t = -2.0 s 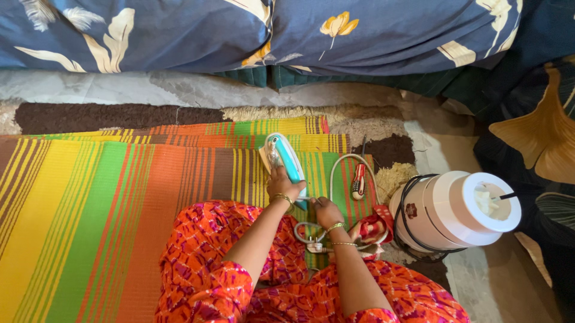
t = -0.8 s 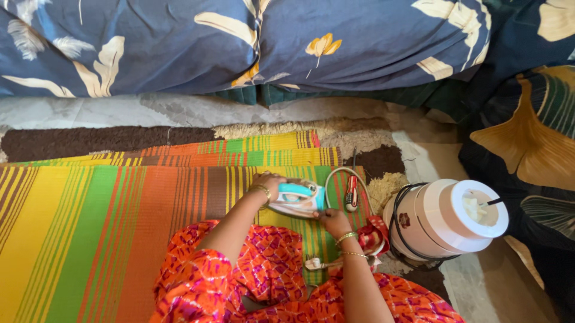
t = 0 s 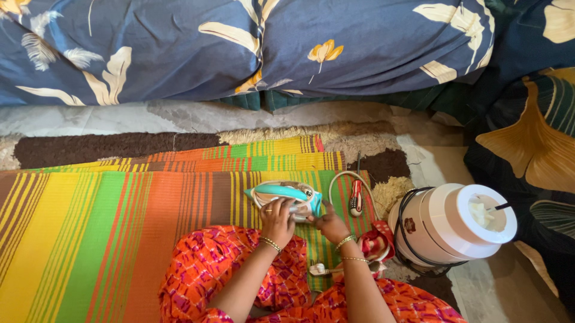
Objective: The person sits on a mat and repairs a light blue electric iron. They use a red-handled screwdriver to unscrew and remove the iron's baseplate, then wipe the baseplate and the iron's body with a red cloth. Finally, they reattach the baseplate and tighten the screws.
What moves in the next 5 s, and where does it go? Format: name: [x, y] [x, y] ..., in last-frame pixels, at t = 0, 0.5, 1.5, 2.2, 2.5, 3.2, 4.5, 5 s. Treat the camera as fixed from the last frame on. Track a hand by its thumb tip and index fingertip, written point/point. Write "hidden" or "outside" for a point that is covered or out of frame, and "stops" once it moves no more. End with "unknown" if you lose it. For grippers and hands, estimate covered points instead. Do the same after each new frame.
light blue and white electric iron with cord: [284, 198] [286, 203] [284, 205] [285, 203] [285, 207] [283, 212] [287, 201] [285, 200]
left hand: [292, 217]/[292, 200] [300, 218]/[305, 209] [306, 234]/[309, 215] [299, 218]/[291, 197] [277, 194]/[273, 194] [277, 199]/[273, 196] [274, 203]/[276, 209] [271, 203]/[272, 208]
right hand: [310, 218]/[324, 203] [318, 203]/[321, 200] [326, 207]/[323, 211] [322, 206]/[318, 218] [319, 210]/[314, 220] [318, 211]/[322, 207] [300, 226]/[323, 206] [299, 226]/[325, 196]

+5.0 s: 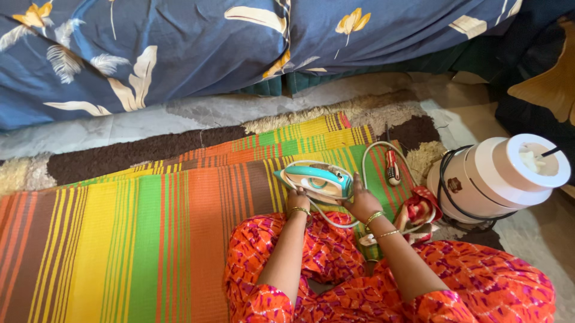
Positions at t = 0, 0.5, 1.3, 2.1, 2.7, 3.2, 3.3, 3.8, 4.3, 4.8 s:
left hand: [301, 186]/[302, 191] [284, 182]/[290, 187] [262, 196]/[267, 193] [273, 191]/[276, 192] [326, 204]/[332, 198] [340, 210]/[345, 207] [340, 207]/[346, 205] [339, 211]/[341, 207] [342, 193]/[319, 189] [339, 192]/[320, 189]
right hand: [337, 203]/[358, 171] [329, 201]/[356, 168] [327, 198]/[346, 173] [329, 198]/[347, 174] [324, 196]/[348, 179] [346, 205]/[356, 194] [345, 214]/[348, 204] [348, 207]/[350, 197] [345, 205]/[346, 203] [346, 207]/[350, 206]

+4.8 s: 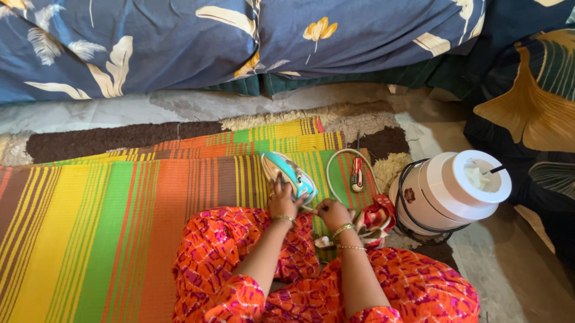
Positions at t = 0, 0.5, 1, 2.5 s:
left hand: [308, 195]/[291, 191] [293, 203]/[287, 179] [283, 204]/[269, 179] [280, 203]/[276, 179]
right hand: [313, 211]/[319, 211] [315, 217]/[318, 217] [302, 216]/[298, 197] [300, 214]/[305, 190]

